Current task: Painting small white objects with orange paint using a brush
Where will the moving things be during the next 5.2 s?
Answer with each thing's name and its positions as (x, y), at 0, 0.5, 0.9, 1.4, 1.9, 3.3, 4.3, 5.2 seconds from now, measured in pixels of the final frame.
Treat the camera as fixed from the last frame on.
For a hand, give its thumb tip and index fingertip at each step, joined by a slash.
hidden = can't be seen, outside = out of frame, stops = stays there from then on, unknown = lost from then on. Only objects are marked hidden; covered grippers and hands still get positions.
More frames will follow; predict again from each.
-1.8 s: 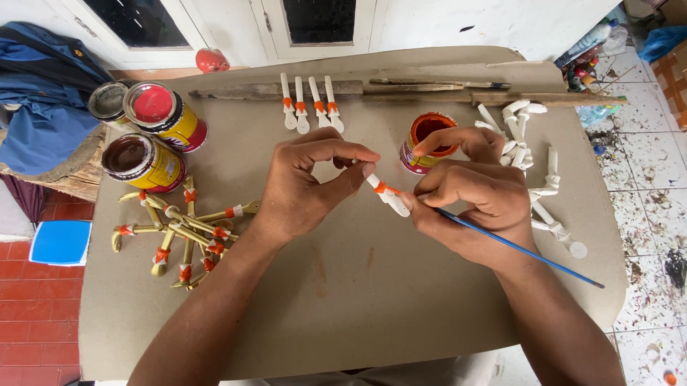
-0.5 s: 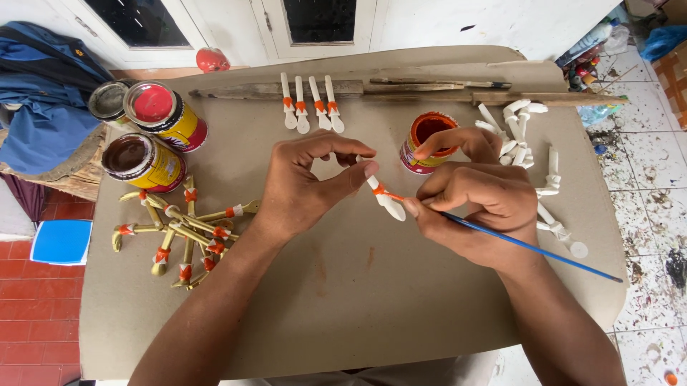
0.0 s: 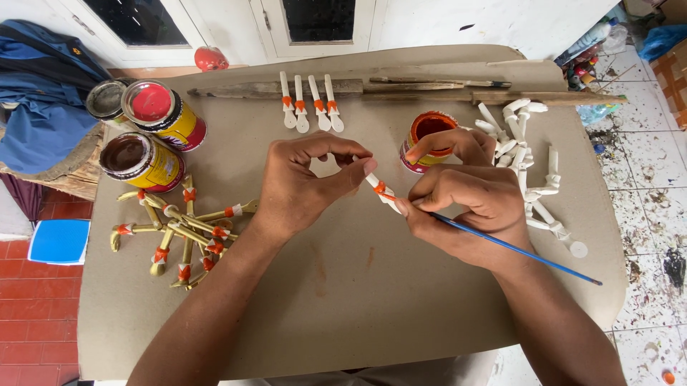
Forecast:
small white figurine limb with orange band: (381, 189) (380, 186) (379, 186) (379, 185) (379, 184) (379, 186) (380, 186) (377, 175)
thin blue paintbrush: (492, 239) (486, 241) (487, 242) (477, 247) (478, 244) (477, 247) (485, 241) (525, 198)
right hand: (394, 197)/(436, 216) (398, 188)/(434, 211) (398, 187)/(440, 209) (392, 192)/(431, 215) (395, 185)/(431, 211) (393, 190)/(433, 216) (394, 188)/(434, 213) (429, 170)/(468, 159)

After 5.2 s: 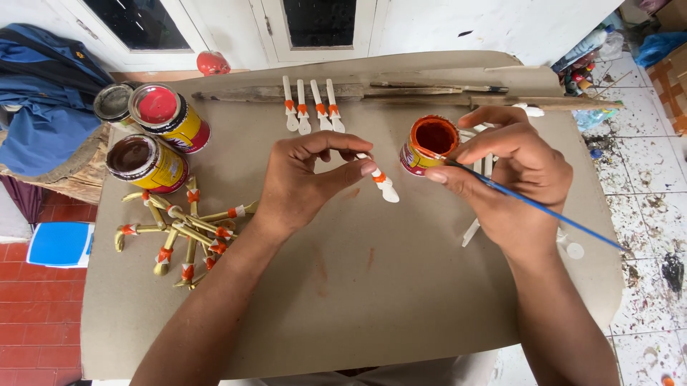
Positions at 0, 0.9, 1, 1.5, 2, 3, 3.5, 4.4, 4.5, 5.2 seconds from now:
thin blue paintbrush: (522, 198) (485, 213) (480, 216) (475, 217) (473, 214) (476, 213) (475, 217) (483, 204) (485, 206) (473, 212)
left hand: (374, 166)/(368, 149) (371, 161)/(357, 160) (373, 162)/(355, 162) (373, 163)/(351, 167) stops
right hand: (428, 172)/(466, 161) (410, 191)/(444, 203) (404, 192)/(447, 205) (401, 189)/(446, 205) (401, 186)/(446, 203) (405, 181)/(433, 204) (402, 185)/(446, 207) (417, 169)/(463, 197) (416, 174)/(458, 201) (404, 186)/(446, 207)

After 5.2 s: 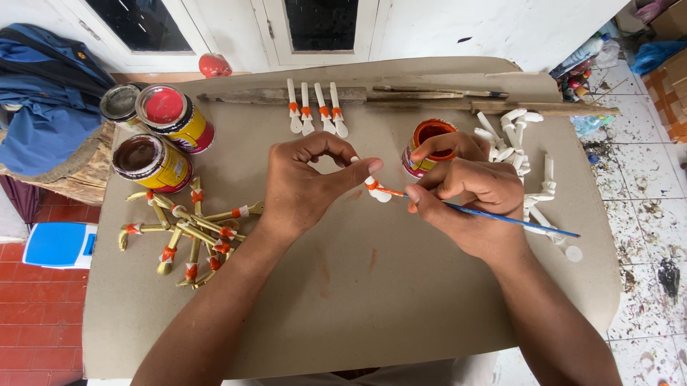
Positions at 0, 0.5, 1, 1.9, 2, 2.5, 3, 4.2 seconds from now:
small white figurine limb with orange band: (371, 183) (371, 185) (357, 177) (353, 153) (357, 155) (363, 148) (366, 148) (369, 157)
thin blue paintbrush: (477, 212) (483, 205) (518, 154) (518, 128) (513, 131) (494, 134) (491, 135) (520, 120)
left hand: (378, 163)/(354, 170) (379, 161)/(354, 171) (371, 157)/(356, 157) (360, 152)/(352, 142) (362, 152)/(353, 139) (371, 149)/(363, 140) (370, 149)/(369, 139) (372, 147)/(359, 140)
right hand: (409, 187)/(450, 208) (416, 176)/(458, 202) (461, 147)/(472, 131) (478, 130)/(496, 129) (482, 124)/(486, 131) (462, 125)/(472, 140) (459, 127)/(471, 142) (481, 123)/(497, 120)

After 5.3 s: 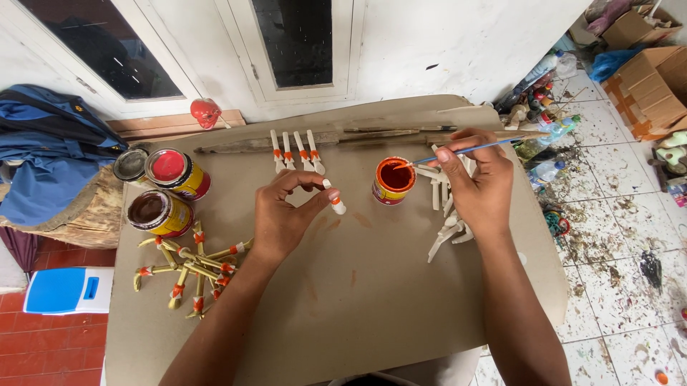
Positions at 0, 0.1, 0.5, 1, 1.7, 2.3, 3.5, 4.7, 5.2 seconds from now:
thin blue paintbrush: (455, 152) (455, 153) (424, 166) (443, 158) (420, 168) (449, 154) (456, 160) (459, 155) (470, 152)
right hand: (432, 152)/(438, 157) (432, 152)/(438, 156) (401, 166)/(410, 168) (422, 157)/(431, 160) (397, 171)/(405, 170) (433, 151)/(436, 155) (443, 159)/(441, 156) (444, 155)/(445, 154) (457, 152)/(456, 151)

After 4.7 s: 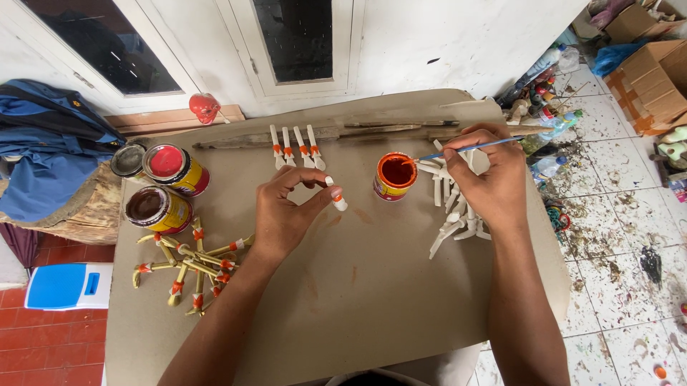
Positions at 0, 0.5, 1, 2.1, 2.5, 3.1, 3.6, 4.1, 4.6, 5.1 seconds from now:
thin blue paintbrush: (462, 150) (473, 147) (477, 146) (466, 157) (470, 155) (471, 154) (474, 154) (469, 153) (469, 152) (467, 158)
right hand: (447, 150)/(447, 149) (460, 147)/(459, 146) (458, 148)/(458, 145) (450, 165)/(452, 156) (440, 154)/(453, 157) (438, 150)/(450, 155) (441, 149)/(454, 156) (435, 149)/(446, 155) (437, 147)/(447, 155) (442, 156)/(450, 154)

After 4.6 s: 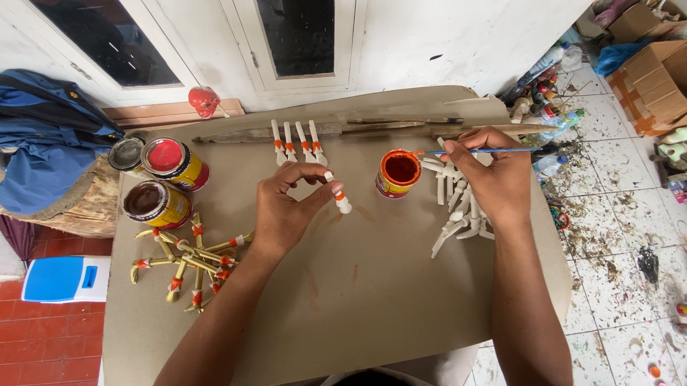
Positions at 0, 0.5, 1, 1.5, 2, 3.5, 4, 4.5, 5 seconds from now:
thin blue paintbrush: (476, 150) (473, 157) (452, 177) (439, 204) (427, 220) stops
right hand: (442, 145)/(452, 153) (448, 154)/(456, 152) (431, 185)/(430, 173) (397, 211)/(409, 204) (385, 217)/(402, 222) stops

